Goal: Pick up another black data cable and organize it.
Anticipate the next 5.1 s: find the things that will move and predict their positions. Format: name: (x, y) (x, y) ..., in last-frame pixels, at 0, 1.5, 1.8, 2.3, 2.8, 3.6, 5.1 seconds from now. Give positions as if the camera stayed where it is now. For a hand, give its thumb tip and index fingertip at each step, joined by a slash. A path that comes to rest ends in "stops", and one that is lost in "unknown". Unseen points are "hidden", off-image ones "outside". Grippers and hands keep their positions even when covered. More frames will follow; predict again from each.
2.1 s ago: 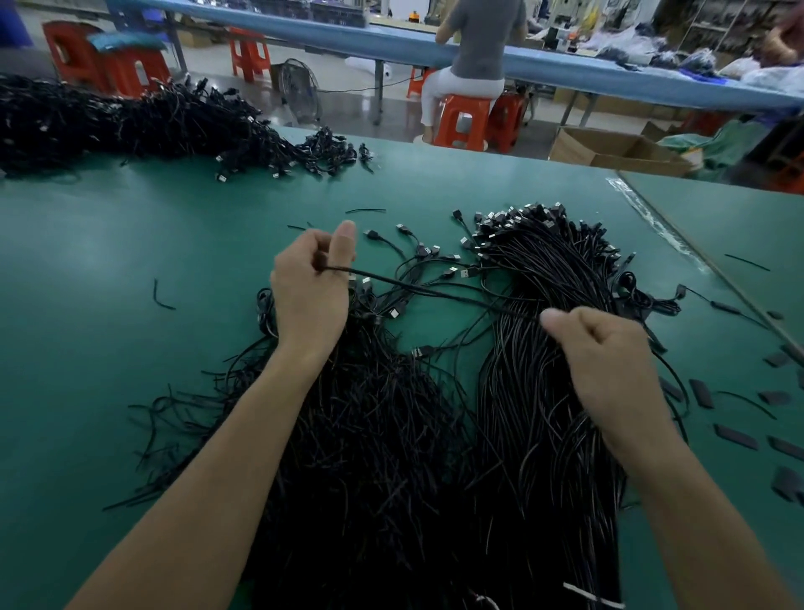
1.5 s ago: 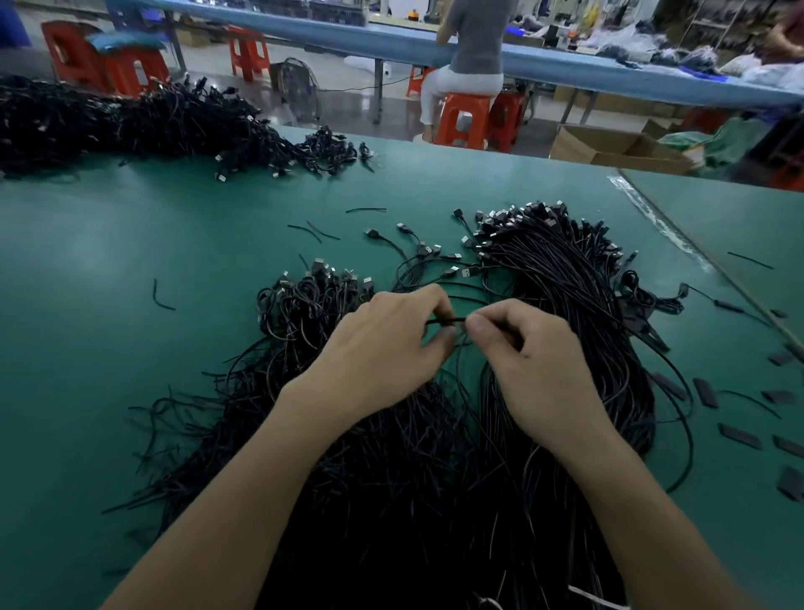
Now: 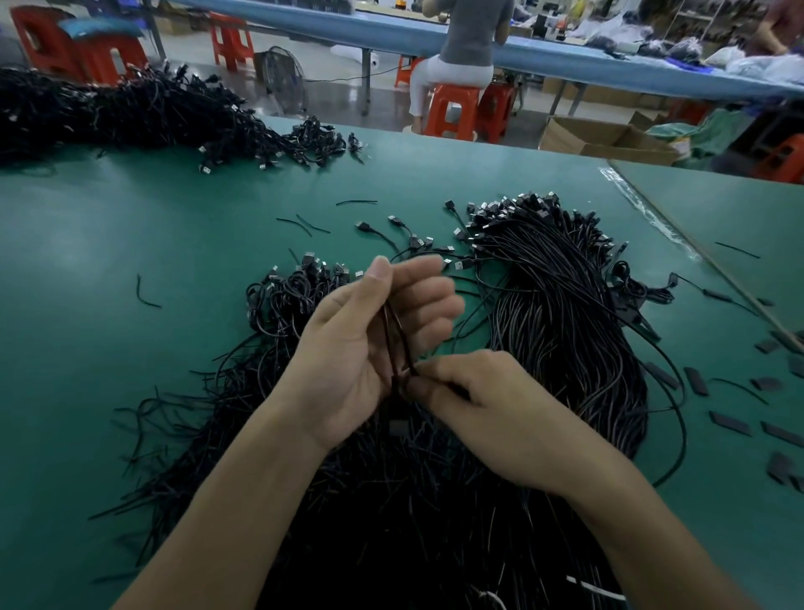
black USB data cable: (397, 346) (425, 362) (429, 356) (427, 354) (417, 357) (374, 315) (397, 326)
left hand: (388, 265)/(448, 275) (451, 313)/(421, 401) (437, 314)/(385, 380) (437, 311)/(395, 376) (416, 302)/(425, 338) (349, 256)/(363, 341) (377, 268)/(443, 292)
right hand: (407, 378)/(416, 415) (461, 336)/(467, 338) (444, 367)/(452, 364) (431, 356)/(447, 356) (428, 345)/(442, 348) (473, 340)/(477, 342) (418, 330)/(403, 319)

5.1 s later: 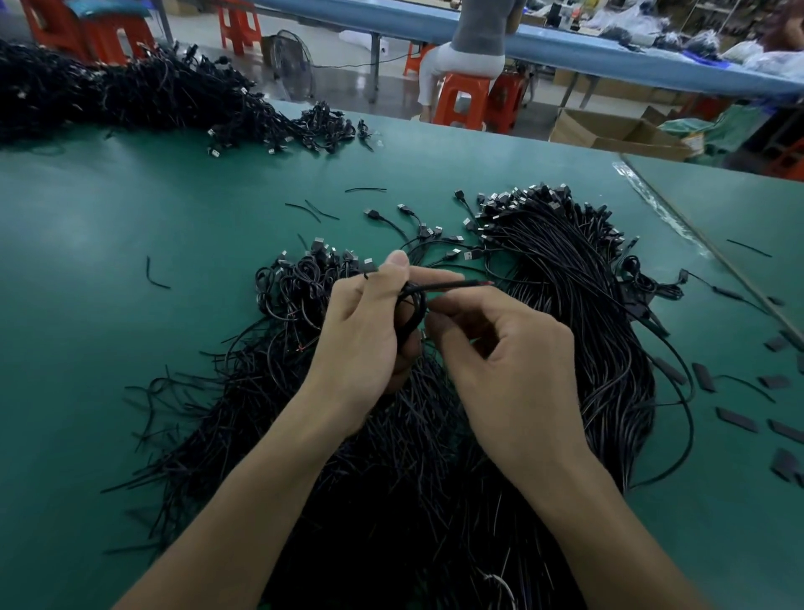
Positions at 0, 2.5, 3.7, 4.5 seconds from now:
black USB data cable: (411, 312) (424, 362) (470, 354) (460, 323)
black twist tie: hidden hidden (491, 321) (468, 327)
left hand: (392, 252)/(459, 278) (448, 358)/(468, 353) (481, 315)/(486, 322) (453, 285)/(480, 301)
right hand: (432, 316)/(418, 304) (455, 337)/(447, 324) (471, 321)/(501, 323) (465, 331)/(497, 326)

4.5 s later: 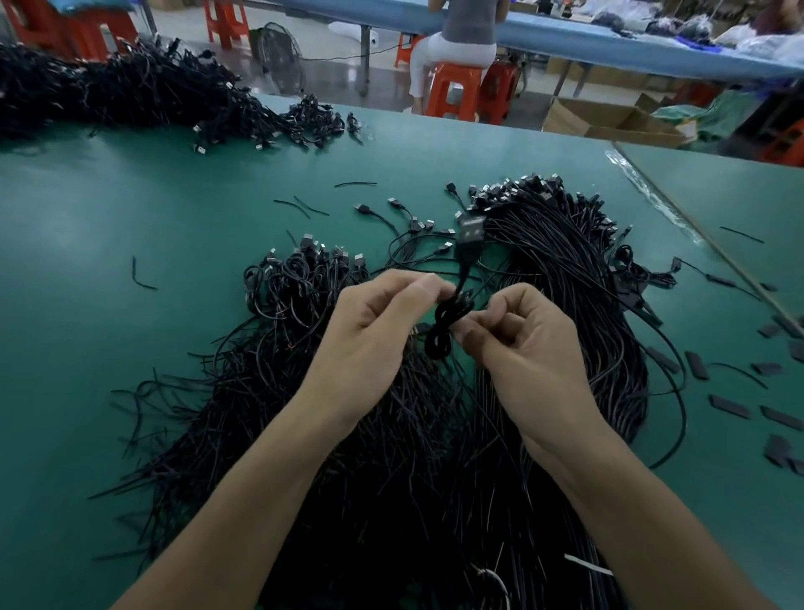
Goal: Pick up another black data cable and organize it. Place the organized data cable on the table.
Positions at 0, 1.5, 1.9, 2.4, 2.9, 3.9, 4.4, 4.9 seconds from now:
black USB data cable: (447, 319) (423, 325) (459, 364) (453, 321) (432, 305) (369, 275) hidden hidden
black USB data cable: hidden hidden hidden hidden hidden hidden (449, 311) (369, 312)
black twist tie: (455, 323) hidden (476, 329) (463, 323) (442, 300) hidden hidden hidden
left hand: (438, 281)/(466, 296) (461, 341)/(462, 303) (463, 348)/(483, 341) (457, 342)/(462, 318) (438, 324)/(444, 298) (348, 276)/(385, 255) (446, 320)/(466, 249) (362, 190)/(415, 257)
right hand: (453, 327)/(485, 321) (465, 326)/(496, 329) (473, 322)/(510, 334) (468, 321)/(508, 339) (462, 352)/(483, 355) (505, 328)/(516, 342) (454, 301)/(456, 336) (454, 354)/(462, 382)

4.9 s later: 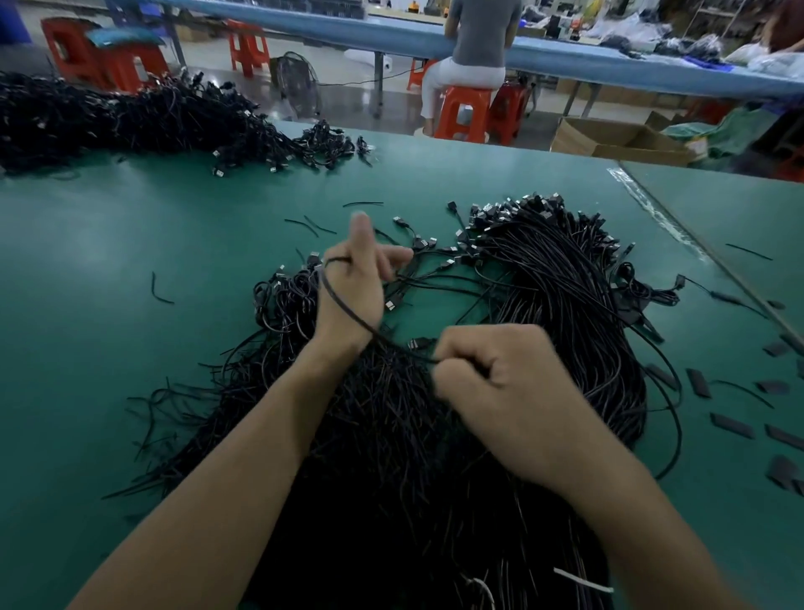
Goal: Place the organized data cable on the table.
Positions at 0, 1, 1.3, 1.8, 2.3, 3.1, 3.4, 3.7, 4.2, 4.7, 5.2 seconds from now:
black USB data cable: (364, 325) (427, 266) (415, 300) (441, 328) (362, 346) (388, 341) (403, 346) (401, 332) (374, 295) (412, 357) (418, 361)
left hand: (362, 212)/(410, 274) (401, 213)/(395, 238) (416, 281)/(387, 306) (422, 324)/(402, 353) (386, 272)/(433, 290) (416, 283)/(399, 366) (391, 268)/(453, 277) (408, 297)/(435, 313) (357, 242)/(363, 288) (435, 315)/(425, 381) (435, 310)/(388, 370)
right hand: (438, 364)/(448, 391) (516, 308)/(520, 328) (512, 350)/(512, 330) (459, 315)/(458, 333) (410, 339)/(407, 373) (439, 311)/(428, 338) (421, 357)/(411, 390) (421, 348)/(420, 369) (394, 337)/(394, 369) (425, 354)/(430, 367) (428, 342)/(438, 344)

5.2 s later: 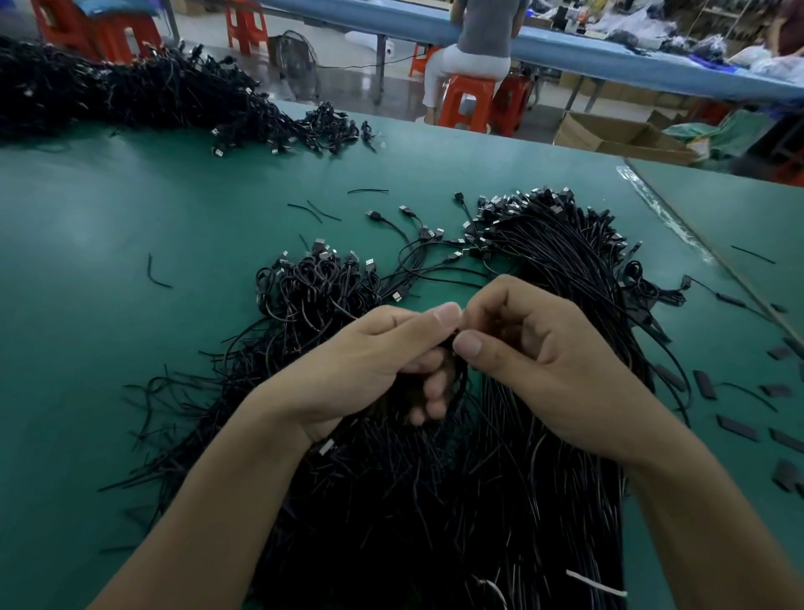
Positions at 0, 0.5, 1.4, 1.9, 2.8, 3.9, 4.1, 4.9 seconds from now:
black USB data cable: (442, 358) (423, 355) (388, 289) (435, 328) (412, 386) (438, 383) (440, 370) (452, 299)
black twist tie: hidden hidden (454, 378) (390, 276) hidden hidden hidden (461, 299)
left hand: (461, 305)/(410, 368) (429, 278)/(471, 366) (380, 240)/(375, 339) (427, 275)/(454, 304) (453, 338)/(435, 394) (475, 407)/(468, 409) (468, 382)/(470, 395) (466, 304)/(462, 294)
right hand: (455, 339)/(464, 341) (436, 310)/(451, 314) (449, 381)/(459, 404) (439, 340)/(430, 327) (429, 353)/(428, 354) (445, 372)/(440, 380) (447, 362)/(452, 350) (472, 295)/(488, 303)

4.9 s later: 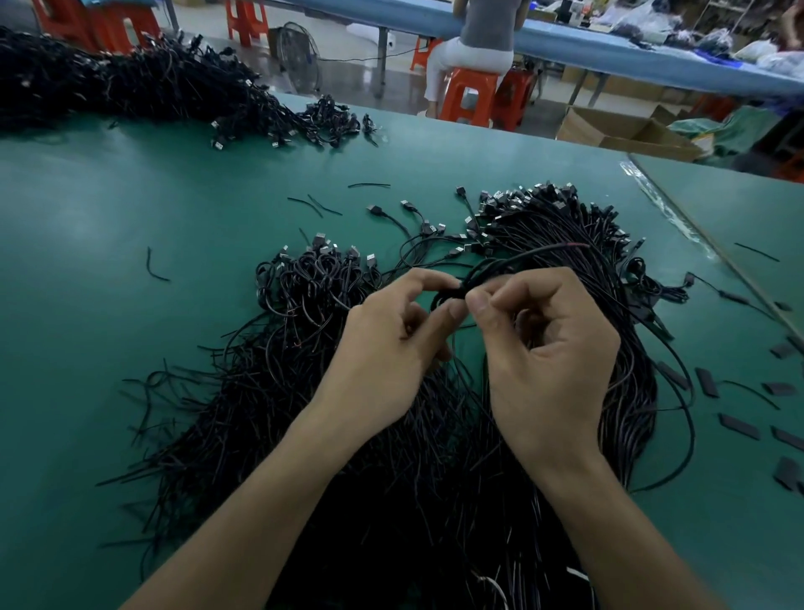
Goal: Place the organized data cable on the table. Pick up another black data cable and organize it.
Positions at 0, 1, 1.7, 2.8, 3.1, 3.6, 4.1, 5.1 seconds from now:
black USB data cable: (455, 294) (467, 298) (455, 341) (449, 319) (462, 323) (361, 254) (349, 273) hidden
black twist tie: (464, 294) (479, 296) (469, 317) (462, 318) (467, 331) hidden hidden hidden
left hand: (469, 300)/(465, 290) (473, 322)/(471, 310) (469, 301)/(460, 308) (455, 312)/(471, 320) (465, 343)/(481, 328) (375, 244)/(355, 219) (365, 265)/(357, 276) (345, 189)/(400, 242)
right hand: (475, 290)/(491, 299) (488, 298)/(527, 308) (472, 318)/(509, 324) (463, 324)/(489, 334) (469, 340)/(497, 347) (510, 356)/(527, 354) (503, 365)/(522, 380) (431, 304)/(477, 379)

